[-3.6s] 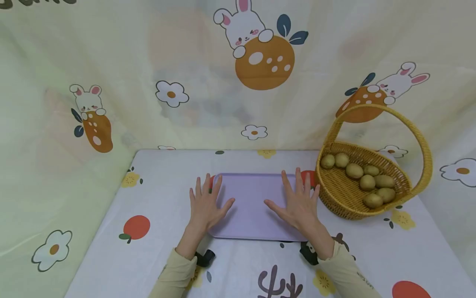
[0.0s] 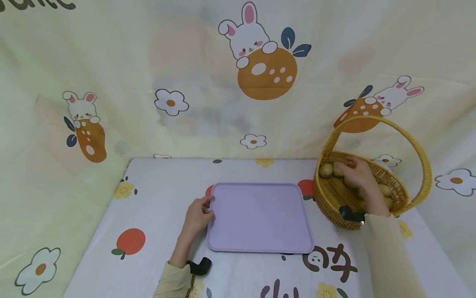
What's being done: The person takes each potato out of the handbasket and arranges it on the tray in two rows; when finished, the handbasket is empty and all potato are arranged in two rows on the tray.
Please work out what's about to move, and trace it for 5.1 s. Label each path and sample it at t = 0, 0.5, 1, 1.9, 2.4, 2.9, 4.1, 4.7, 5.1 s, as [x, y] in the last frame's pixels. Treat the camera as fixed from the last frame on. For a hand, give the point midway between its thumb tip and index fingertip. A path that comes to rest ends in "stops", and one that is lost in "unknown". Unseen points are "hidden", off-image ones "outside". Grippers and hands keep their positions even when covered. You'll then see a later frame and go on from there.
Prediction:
small round potato: [338, 170] [338, 170] [338, 170] [339, 168] [340, 167] [333, 170] [329, 173] [325, 173] [321, 175]

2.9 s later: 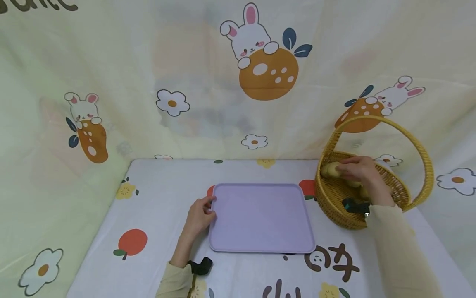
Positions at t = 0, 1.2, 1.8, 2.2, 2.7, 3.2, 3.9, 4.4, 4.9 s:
small round potato: [335, 170] [330, 173] [326, 172] [322, 175] [310, 176] [298, 179] [277, 187] [265, 189] [249, 194]
right hand: [343, 164] [338, 169] [337, 168] [331, 169] [319, 171] [307, 175] [287, 182] [274, 184] [259, 189]

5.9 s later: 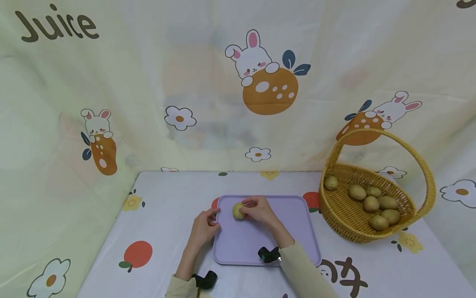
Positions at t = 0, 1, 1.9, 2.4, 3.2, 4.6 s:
right hand: [249, 206] [254, 204] [254, 203] [260, 200] [290, 190] [335, 177]

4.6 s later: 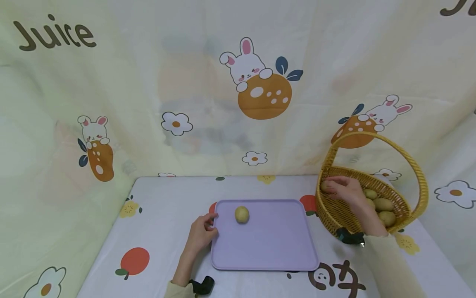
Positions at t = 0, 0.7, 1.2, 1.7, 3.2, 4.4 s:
small round potato: [326, 186] [326, 186] [327, 186] [328, 186] [328, 184] [303, 188]
right hand: [331, 179] [334, 177] [335, 178] [333, 181] [335, 179] [310, 183]

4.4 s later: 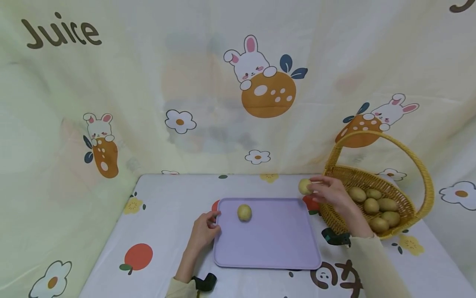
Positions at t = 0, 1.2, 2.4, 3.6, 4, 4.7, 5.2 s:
small round potato: [306, 187] [271, 204] [257, 212] stops
right hand: [314, 182] [279, 198] [267, 207] [303, 187] [327, 179] [351, 183] [360, 179]

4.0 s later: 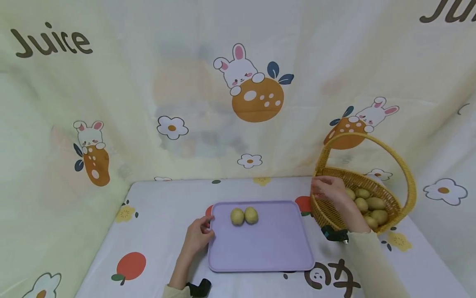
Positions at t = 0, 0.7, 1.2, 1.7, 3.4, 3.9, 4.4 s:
oval potato: [350, 195] [350, 195] [345, 193] [346, 194] [331, 197] stops
right hand: [317, 180] [341, 183] [349, 179] [350, 182] [337, 191] [337, 193] [336, 196]

